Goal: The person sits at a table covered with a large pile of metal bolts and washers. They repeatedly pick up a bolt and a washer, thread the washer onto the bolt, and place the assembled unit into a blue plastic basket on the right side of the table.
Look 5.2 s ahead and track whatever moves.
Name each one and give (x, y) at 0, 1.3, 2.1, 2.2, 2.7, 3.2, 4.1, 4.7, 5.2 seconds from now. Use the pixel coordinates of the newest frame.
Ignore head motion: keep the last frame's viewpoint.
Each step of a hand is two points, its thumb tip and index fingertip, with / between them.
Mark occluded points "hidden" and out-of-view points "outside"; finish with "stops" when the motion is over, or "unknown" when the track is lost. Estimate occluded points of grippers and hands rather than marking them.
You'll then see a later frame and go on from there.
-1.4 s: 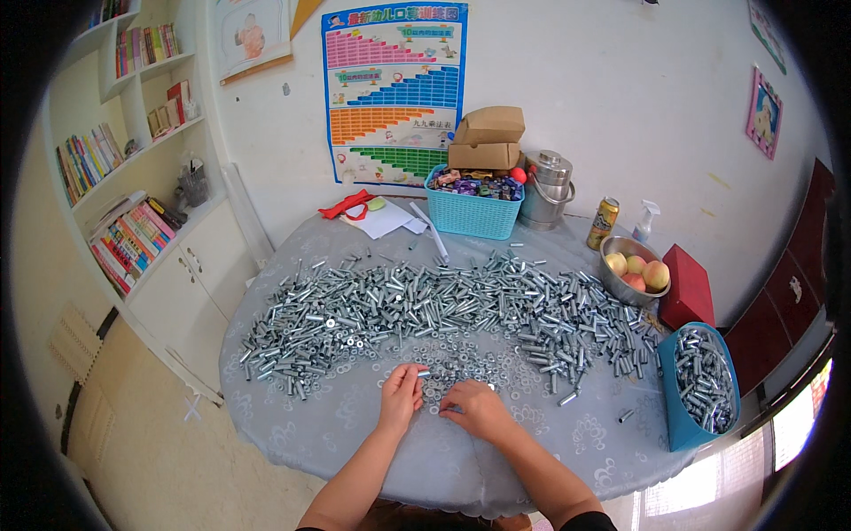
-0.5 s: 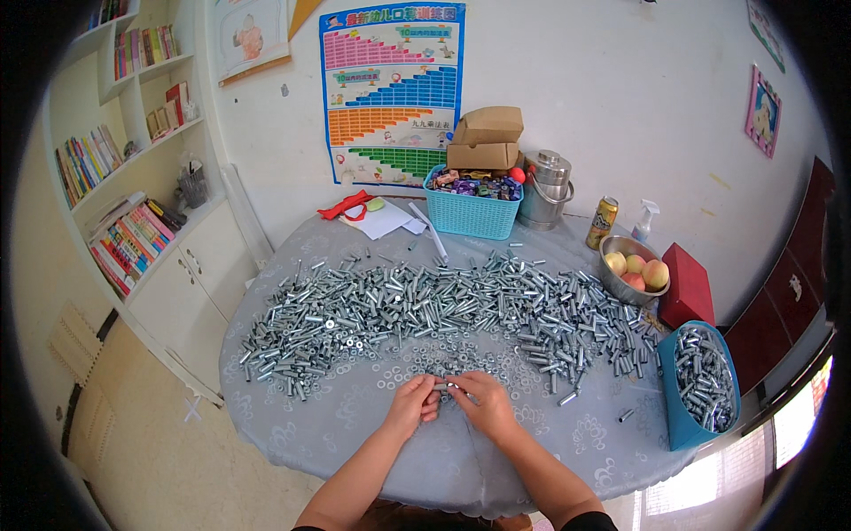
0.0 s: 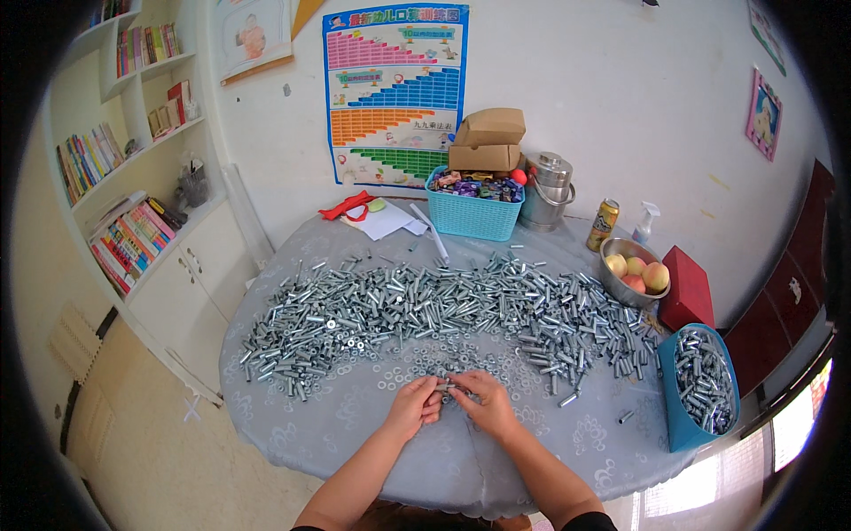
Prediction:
small hex nut: hidden hidden (461, 403) (463, 402) (464, 381) (465, 384) (467, 386) hidden hidden
right hand: (456, 390)/(453, 376) (473, 378)/(474, 372) (462, 404)/(473, 396) (461, 405)/(472, 396) (466, 387)/(470, 375) (468, 390)/(472, 377) (469, 382)/(471, 393) (471, 382)/(462, 381) (470, 380)/(464, 375)

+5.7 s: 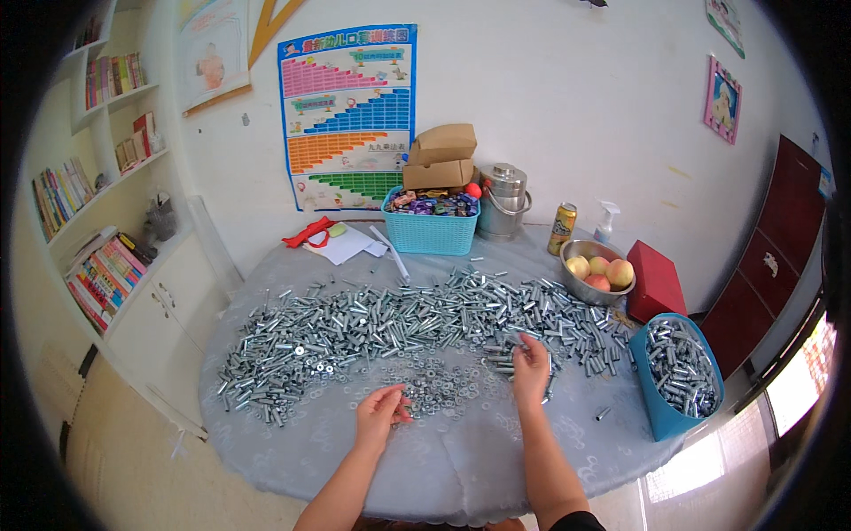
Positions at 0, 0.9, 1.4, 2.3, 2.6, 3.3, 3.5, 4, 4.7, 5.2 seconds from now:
steel bolt: hidden (365, 357) (371, 376) (400, 398) (407, 400) (377, 391) (379, 391) (399, 400) (382, 391) (398, 399)
steel sleeve tube: hidden hidden (417, 342) (422, 388) (414, 400) hidden hidden hidden hidden hidden
small metal washer: hidden hidden hidden hidden hidden (408, 427) (408, 427) (413, 400) hidden hidden
left hand: (397, 395)/(403, 388) (370, 362)/(362, 363) (374, 381)/(374, 380) (402, 397)/(406, 394) (403, 395)/(412, 395) (370, 385)/(379, 388) (372, 386)/(381, 389) (392, 394)/(401, 401) (373, 387)/(384, 390) (388, 392)/(396, 399)
right hand: (516, 351)/(523, 335) (457, 380)/(452, 370) (419, 351)/(416, 343) (422, 395)/(427, 380) (412, 408)/(412, 395) (414, 429)/(414, 422) (414, 430)/(415, 423) (416, 402)/(420, 397) (413, 421)/(410, 410) (417, 404)/(418, 394)

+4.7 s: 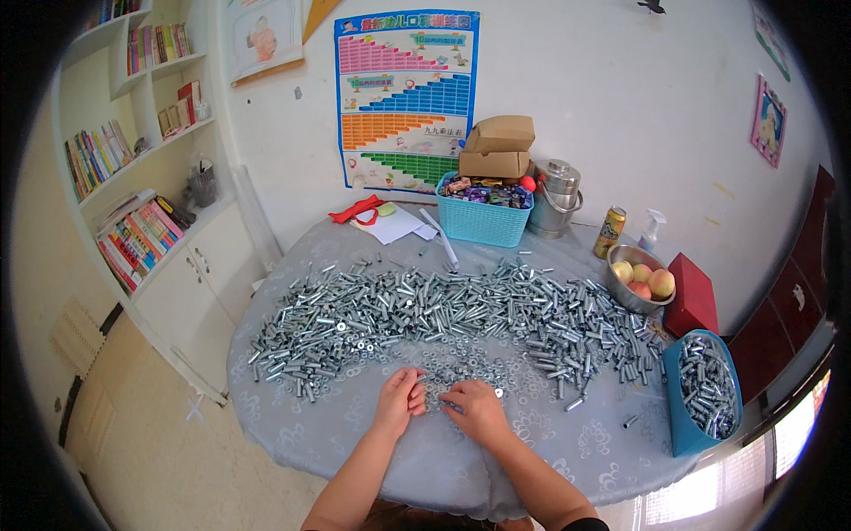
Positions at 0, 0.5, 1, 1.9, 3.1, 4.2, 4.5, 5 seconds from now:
steel bolt: (420, 376) (436, 385) (430, 383) (437, 389) (446, 394) (444, 394) (442, 392) (516, 356)
left hand: (413, 370)/(423, 374) (426, 377)/(434, 384) (424, 376)/(432, 382) (430, 380)/(436, 384) (435, 382)/(450, 385) (435, 381)/(447, 377) (433, 380)/(444, 375) (437, 384)/(442, 371)
right hand: (447, 408)/(446, 397) (455, 392)/(457, 382) (455, 400)/(454, 391) (452, 395)/(453, 385) (457, 396)/(459, 399) (468, 383)/(459, 394) (449, 398)/(450, 387) (513, 357)/(515, 353)

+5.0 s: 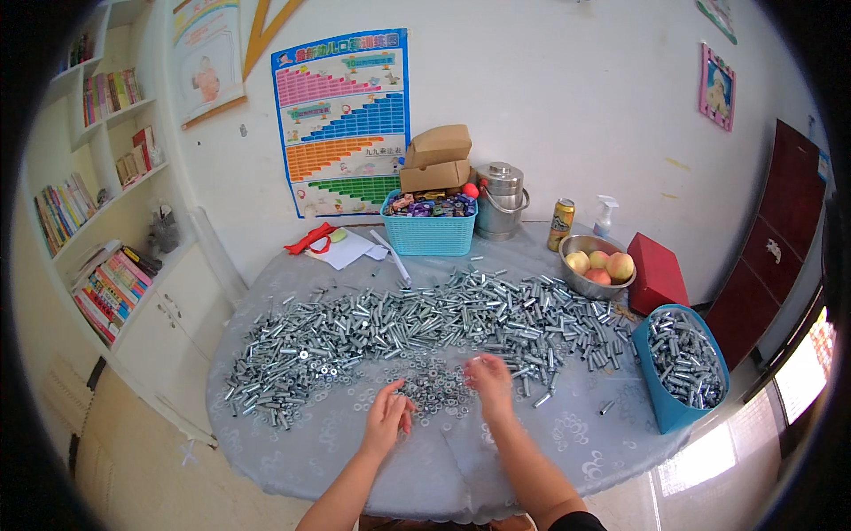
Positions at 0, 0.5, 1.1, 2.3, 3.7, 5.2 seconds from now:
steel bolt: hidden hidden hidden (355, 364) (395, 400) (393, 396)
steel sleeve tube: hidden hidden hidden (398, 353) (421, 401) (397, 394)
left hand: (401, 398)/(405, 385) (357, 383)/(360, 375) (345, 380)/(350, 375) (356, 373)/(354, 368) (398, 401)/(401, 397) (382, 400)/(386, 395)
right hand: (473, 363)/(476, 359) (496, 353)/(504, 339) (474, 368)/(472, 359) (404, 357)/(403, 349) (431, 405)/(427, 395) (426, 406)/(429, 402)

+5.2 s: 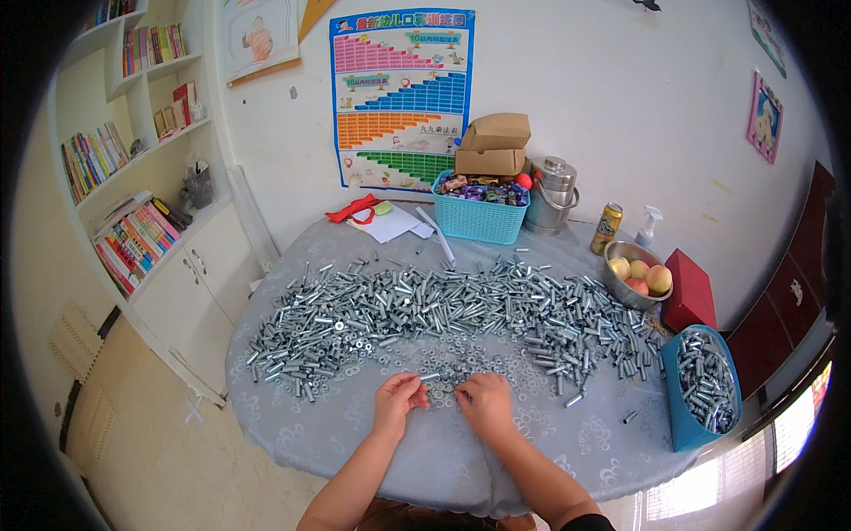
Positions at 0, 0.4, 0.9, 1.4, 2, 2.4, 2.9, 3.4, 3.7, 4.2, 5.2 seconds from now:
steel bolt: (427, 378) (433, 380) (443, 385) (449, 389) (425, 376) (431, 381) (442, 389) (437, 384) (437, 385) (439, 386) (444, 389)
small metal washer: hidden hidden hidden hidden (429, 410) (445, 398) (458, 383) hidden hidden hidden hidden
left hand: (415, 381)/(419, 376) (420, 383)/(425, 379) (427, 388)/(432, 384) (437, 393)/(442, 387) (413, 380)/(418, 375) (419, 383)/(423, 379) (428, 390)/(434, 389) stops
right hand: (459, 393)/(462, 389) (469, 390)/(470, 383) (465, 386)/(462, 378) (465, 391)/(461, 380) (436, 416)/(435, 408) (448, 402)/(449, 396) (463, 386)/(461, 381) (472, 398)/(473, 386) (466, 403)/(464, 391) (467, 405)/(465, 397) (465, 393)/(463, 380)

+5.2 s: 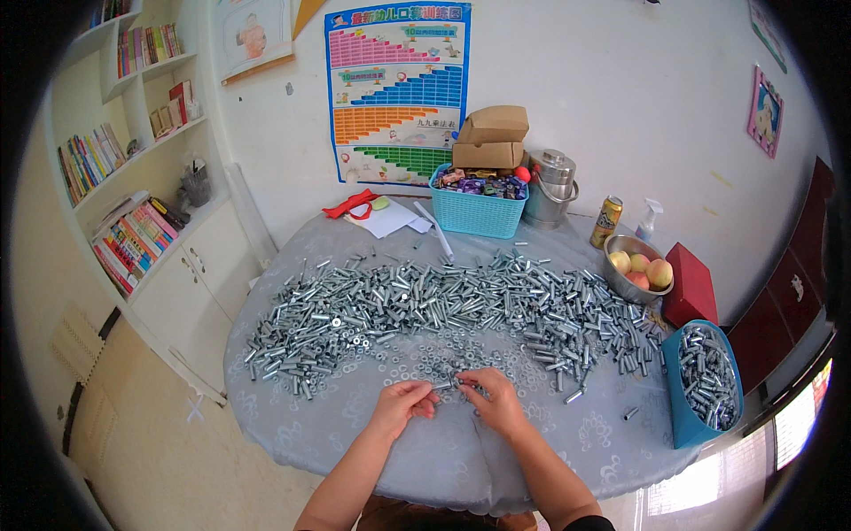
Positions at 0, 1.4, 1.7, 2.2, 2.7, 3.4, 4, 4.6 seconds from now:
steel bolt: hidden hidden hidden hidden hidden hidden (390, 346) (447, 379)
steel sleeve tube: hidden hidden hidden hidden hidden hidden (505, 359) (463, 378)
left hand: (425, 386)/(431, 388) (432, 390)/(439, 391) (420, 382)/(427, 384) (432, 389)/(437, 384) (416, 378)/(422, 374) (385, 341)/(386, 334) (391, 347)/(390, 341) (448, 375)/(451, 373)
right hand: (463, 390)/(461, 376) (471, 382)/(470, 400) (468, 398)/(460, 386) (458, 393)/(458, 381) (561, 342)/(576, 329) (516, 357)/(511, 351) (507, 362)/(500, 355) (463, 387)/(464, 374)

